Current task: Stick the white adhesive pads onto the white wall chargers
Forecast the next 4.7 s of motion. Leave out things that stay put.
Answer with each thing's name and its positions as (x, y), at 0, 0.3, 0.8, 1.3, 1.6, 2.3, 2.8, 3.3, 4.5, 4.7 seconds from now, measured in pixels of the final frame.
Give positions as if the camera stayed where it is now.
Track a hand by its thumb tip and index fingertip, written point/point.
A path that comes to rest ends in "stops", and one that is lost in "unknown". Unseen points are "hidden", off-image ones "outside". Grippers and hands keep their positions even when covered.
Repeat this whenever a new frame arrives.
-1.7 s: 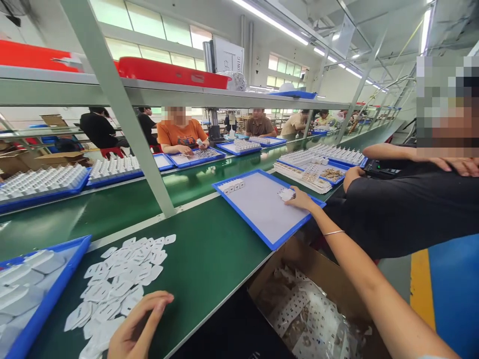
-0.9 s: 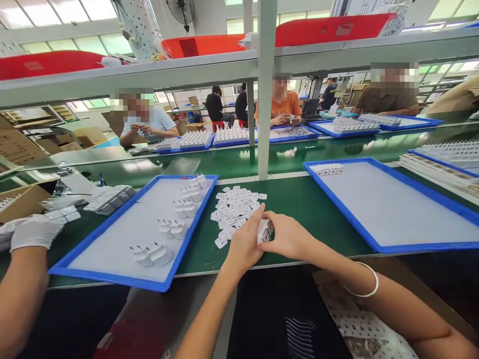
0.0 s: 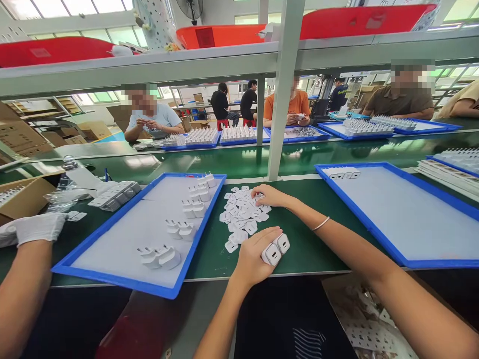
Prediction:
pair of white wall chargers: (275, 249) (265, 239) (257, 236) stops
white adhesive pad: hidden (265, 195) (266, 216) (268, 217) (263, 227) stops
left hand: (281, 252)/(286, 234) (277, 243)/(273, 226) (270, 238)/(260, 222) (265, 234)/(256, 220) (264, 233)/(256, 220) (266, 234)/(259, 220) (267, 234)/(260, 220) (267, 234)/(262, 221) stops
right hand: (258, 206)/(254, 201) (260, 201)/(261, 198) (265, 214)/(259, 214) (270, 216)/(273, 216) (269, 225)/(270, 225) (267, 228)/(269, 226) (266, 228)/(270, 226) (266, 229)/(273, 222) (261, 229)/(267, 223) (264, 219)/(263, 219)

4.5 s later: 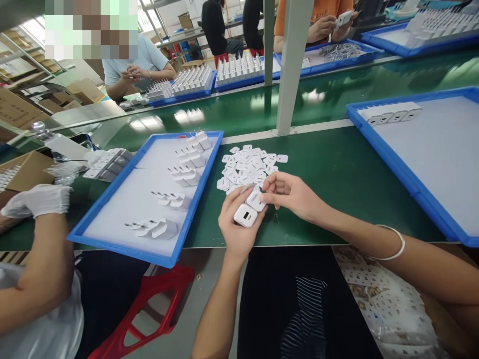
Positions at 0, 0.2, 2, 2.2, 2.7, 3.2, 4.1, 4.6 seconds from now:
white adhesive pad: hidden hidden hidden (260, 191) (253, 211) stops
left hand: (267, 206)/(255, 190) (268, 210)/(257, 193) (269, 213)/(251, 196) (263, 206)/(251, 191) (264, 205)/(259, 189) (265, 205)/(261, 191) (269, 207)/(267, 192) (268, 206)/(266, 192)
right hand: (257, 203)/(266, 193) (260, 192)/(259, 189) unknown

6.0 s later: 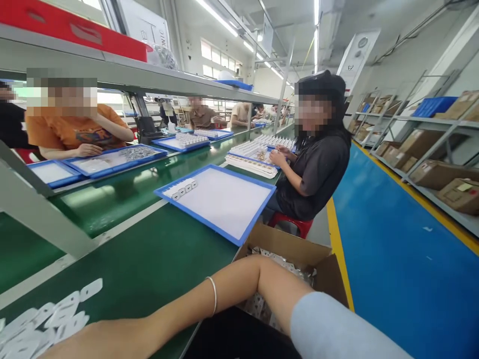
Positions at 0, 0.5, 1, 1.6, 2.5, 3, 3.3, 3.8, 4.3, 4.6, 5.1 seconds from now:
pair of white wall chargers: (190, 185) (190, 185) (190, 185) (190, 185) (190, 185) (190, 185) (190, 185) (190, 185) (185, 198) (189, 196) (192, 205)
white adhesive pad: hidden hidden hidden outside outside (52, 354) (63, 343) outside (145, 355) outside outside

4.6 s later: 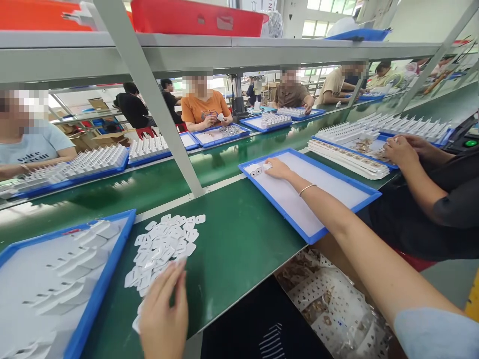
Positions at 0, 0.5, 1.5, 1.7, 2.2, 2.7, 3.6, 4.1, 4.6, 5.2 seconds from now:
pair of white wall chargers: (265, 168) (269, 176) (163, 322) (135, 326) (161, 248) (176, 212) (187, 223) (194, 228) stops
white adhesive pad: (215, 273) (194, 293) (194, 293) (194, 292) (191, 280) (195, 221) (205, 209) (200, 221) stops
left hand: (189, 275)/(190, 264) (192, 286)/(179, 270) (172, 313)/(161, 294) (160, 303)/(139, 294) (182, 243)/(166, 227) (192, 217)/(179, 199) (205, 226)/(196, 209) (209, 226)/(204, 210) (209, 226)/(204, 212) (213, 229)/(206, 212)
right hand: (265, 168)/(267, 163) (265, 188)/(269, 163) (160, 352)/(149, 291) (187, 301)/(195, 273) (193, 288)/(193, 278) (191, 241)/(192, 229) (206, 212)/(207, 203) (203, 224)/(201, 214) (203, 225)/(202, 211) (201, 225)/(213, 211)

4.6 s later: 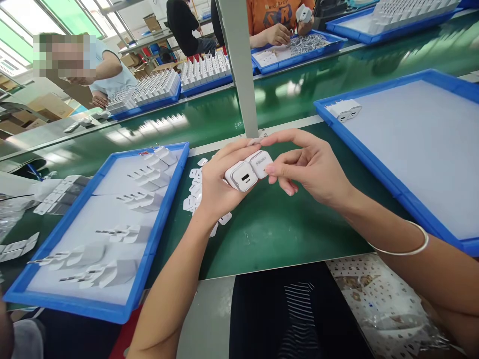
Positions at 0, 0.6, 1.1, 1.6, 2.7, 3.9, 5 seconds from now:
pair of white wall chargers: (250, 172) (254, 174) (258, 173) (260, 169) (259, 173) (250, 169) (253, 169)
left hand: (268, 174)/(267, 150) (273, 179)/(270, 151) (279, 184)/(273, 153) (282, 189)/(273, 153) (280, 192)/(276, 159) (264, 169)/(249, 146) (266, 171)/(258, 147)
right hand: (265, 171)/(262, 149) (264, 170)/(280, 152) (265, 169)/(284, 154) (269, 168)/(287, 150) (270, 151)/(273, 153) (257, 179)/(273, 192) (252, 178)/(273, 198)

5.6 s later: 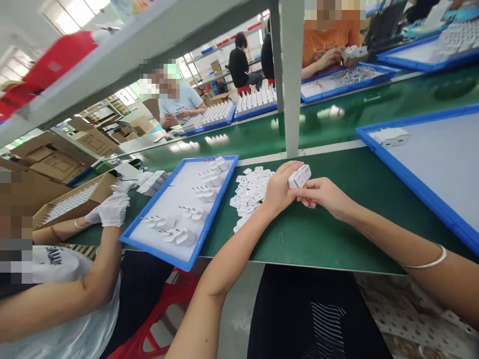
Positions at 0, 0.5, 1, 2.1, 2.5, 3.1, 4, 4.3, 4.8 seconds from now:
pair of white wall chargers: (299, 177) (281, 227) hidden (170, 200) stops
pair of white wall chargers: hidden hidden hidden outside outside (445, 116) (398, 128) (405, 127) hidden
left hand: (303, 177)/(306, 165) (287, 218)/(298, 206) unknown
right hand: (291, 190)/(302, 201) (286, 223)/(290, 249) (320, 222)/(319, 229) (333, 222)/(331, 227) outside (438, 123)/(451, 117) (398, 124)/(406, 117) (400, 124)/(410, 115) unknown

